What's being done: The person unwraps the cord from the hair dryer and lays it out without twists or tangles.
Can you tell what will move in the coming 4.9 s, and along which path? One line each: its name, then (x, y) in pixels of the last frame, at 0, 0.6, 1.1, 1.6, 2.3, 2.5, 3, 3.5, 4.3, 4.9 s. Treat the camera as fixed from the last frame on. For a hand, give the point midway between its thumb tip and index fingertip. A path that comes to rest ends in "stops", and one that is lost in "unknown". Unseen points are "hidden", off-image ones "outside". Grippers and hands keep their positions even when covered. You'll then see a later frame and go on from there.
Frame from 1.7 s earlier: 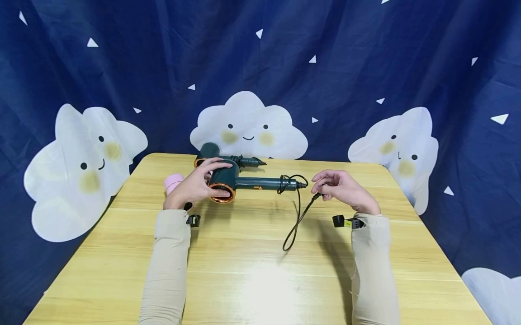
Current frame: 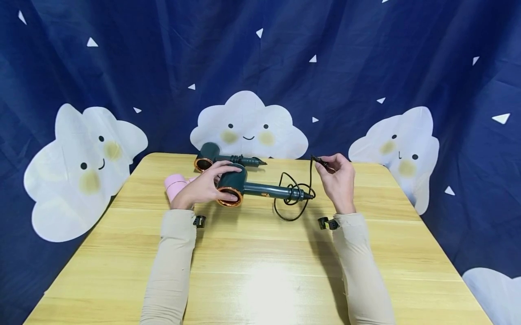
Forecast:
dark green hair dryer with black cord: (247, 188) (248, 189) (249, 189) (246, 186) (241, 182) (240, 182) (239, 181) (241, 181) (243, 185) (246, 188)
left hand: (237, 184) (239, 185) (239, 185) (236, 183) (231, 180) (230, 179) (228, 178) (229, 179) (233, 181) (236, 184)
right hand: (318, 162) (315, 157) (315, 163) (327, 170) (322, 177) (321, 179) (326, 187) (324, 195) (312, 176) (319, 161)

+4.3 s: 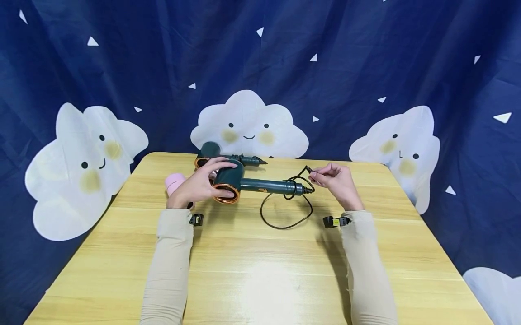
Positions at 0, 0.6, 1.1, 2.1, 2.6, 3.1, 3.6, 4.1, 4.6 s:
dark green hair dryer with black cord: (243, 184) (247, 187) (248, 189) (246, 191) (243, 188) (239, 181) (237, 177) stops
left hand: (233, 181) (236, 184) (238, 185) (237, 187) (234, 185) (229, 178) (226, 175) stops
right hand: (313, 175) (320, 160) (329, 154) (387, 178) unknown

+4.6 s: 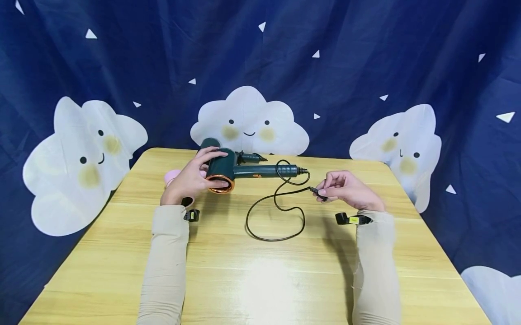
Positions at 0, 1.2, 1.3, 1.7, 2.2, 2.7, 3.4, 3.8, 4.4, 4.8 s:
dark green hair dryer with black cord: (237, 172) (242, 180) (241, 180) (233, 175) (217, 165) (210, 162) (211, 175) (223, 200) (205, 210) (192, 207)
left hand: (226, 170) (231, 177) (230, 176) (222, 173) (202, 165) (195, 163) (196, 176) (210, 198) (192, 209) (180, 207)
right hand: (323, 193) (316, 167) (318, 165) (325, 161) (337, 162) (352, 173) (385, 195) (381, 206) (382, 206) (395, 211)

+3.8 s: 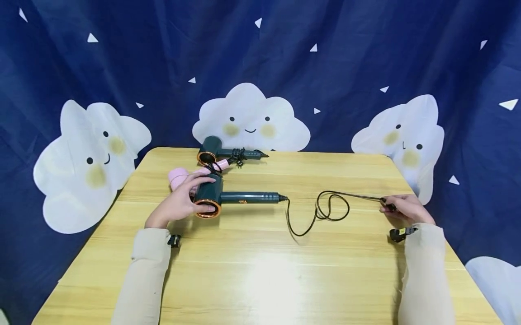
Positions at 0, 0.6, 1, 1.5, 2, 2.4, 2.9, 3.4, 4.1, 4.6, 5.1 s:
dark green hair dryer with black cord: (225, 197) (207, 207) (195, 204) stops
left hand: (211, 195) (195, 205) (183, 204) (206, 196) (315, 225) (315, 227) unknown
right hand: (383, 200) (384, 200) (397, 205) (361, 192) (327, 197) (350, 181) (357, 170) (356, 181) (360, 172) (326, 150) (286, 133)

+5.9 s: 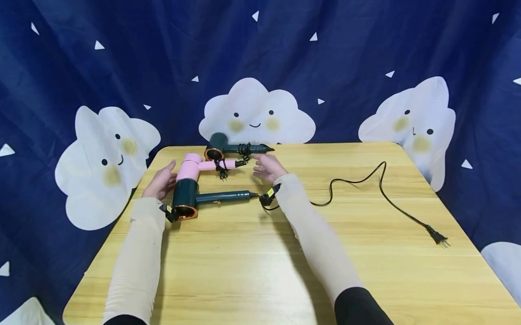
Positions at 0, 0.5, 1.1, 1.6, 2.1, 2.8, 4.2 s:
pink hair dryer with black cord: (202, 165) (202, 166) (203, 161) (204, 151) (228, 149) (258, 151) (262, 157)
left hand: (168, 163) (181, 166) (181, 163) (180, 151) (201, 150) (232, 152) (247, 163)
right hand: (251, 155) (239, 161) (239, 157) (244, 148) (269, 144) (297, 151) (299, 155)

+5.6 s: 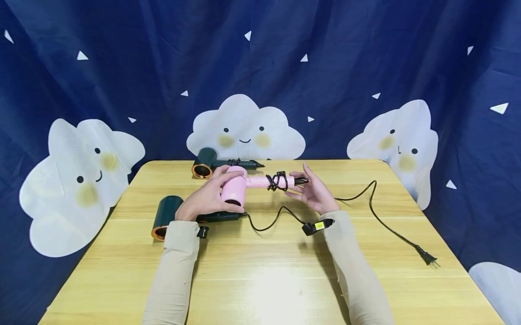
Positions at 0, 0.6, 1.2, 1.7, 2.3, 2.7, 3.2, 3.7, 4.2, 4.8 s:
pink hair dryer with black cord: (248, 182) (253, 187) (257, 190) (257, 190) (253, 188) (249, 186) (246, 184) (243, 180) stops
left hand: (243, 193) (246, 197) (250, 200) (251, 201) (247, 198) (243, 195) (240, 193) (238, 191) (235, 190) (234, 189)
right hand: (295, 170) (292, 178) (292, 180) (298, 172) (298, 168) (292, 173) (285, 187) (286, 197) (287, 201) (293, 189)

